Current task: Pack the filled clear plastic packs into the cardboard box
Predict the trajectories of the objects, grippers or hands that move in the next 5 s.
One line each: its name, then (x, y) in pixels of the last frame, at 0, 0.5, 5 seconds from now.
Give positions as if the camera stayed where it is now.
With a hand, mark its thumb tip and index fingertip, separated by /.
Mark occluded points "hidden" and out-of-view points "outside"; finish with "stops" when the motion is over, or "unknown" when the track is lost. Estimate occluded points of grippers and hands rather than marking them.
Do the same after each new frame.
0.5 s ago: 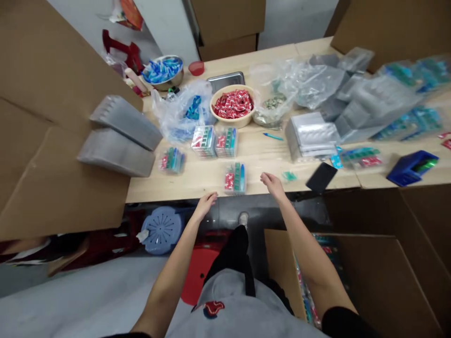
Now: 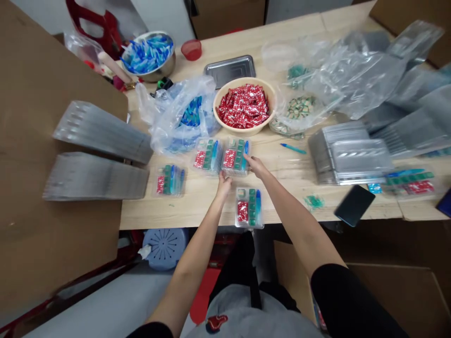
left hand: (231, 179)/(224, 168) (227, 157)/(237, 161) unknown

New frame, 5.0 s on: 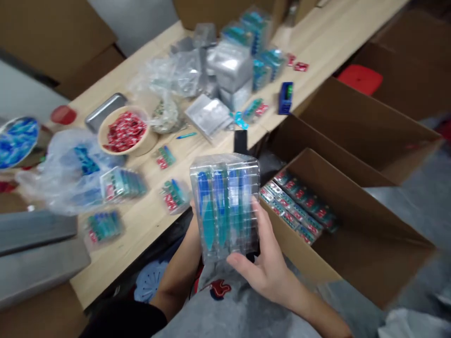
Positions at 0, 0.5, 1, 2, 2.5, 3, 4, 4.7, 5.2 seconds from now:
stack of filled clear plastic packs: (225, 207) outside (412, 281) (345, 234) (335, 229) stops
stack of filled clear plastic packs: (173, 195) (173, 195) (173, 195) (173, 195) (173, 195) (173, 195) (173, 195) (178, 189) (206, 178)
right hand: (228, 257)/(260, 200) outside (434, 321)/(408, 284) (340, 238)/(337, 235) (331, 231)/(329, 230) (334, 244)/(329, 244) (192, 192)/(193, 193) (181, 197)/(182, 178) (216, 198)/(220, 173)

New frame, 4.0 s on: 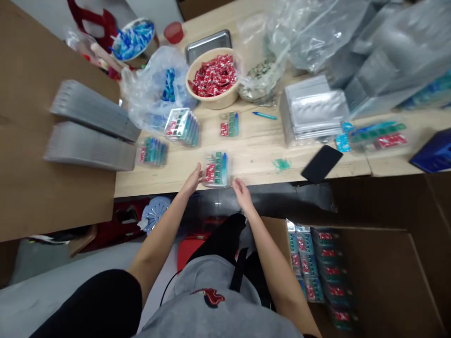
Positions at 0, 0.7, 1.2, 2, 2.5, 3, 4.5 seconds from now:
stack of filled clear plastic packs: (216, 169) (228, 176) (285, 215) (306, 307) (308, 272) (306, 257) (299, 224)
left hand: (199, 163)/(206, 169) (222, 163)/(236, 173) unknown
right hand: (234, 182)/(233, 181) (229, 194)/(243, 174) (282, 252)/(326, 239) (322, 334)/(317, 309) (312, 281)/(310, 271) (316, 264)/(308, 257) (302, 226)/(305, 230)

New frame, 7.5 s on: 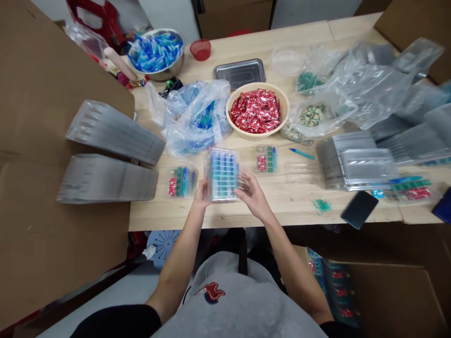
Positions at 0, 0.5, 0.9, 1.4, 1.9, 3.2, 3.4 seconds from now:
stack of filled clear plastic packs: (223, 175) (254, 206) (425, 322) outside (348, 318) (322, 280) (319, 274)
left hand: (210, 174)/(218, 177) (239, 184)/(254, 189) unknown
right hand: (234, 189)/(237, 170) (266, 234)/(280, 204) (376, 332)/(423, 310) outside (344, 333)/(329, 316) (322, 285)/(320, 282) (318, 277)/(317, 275)

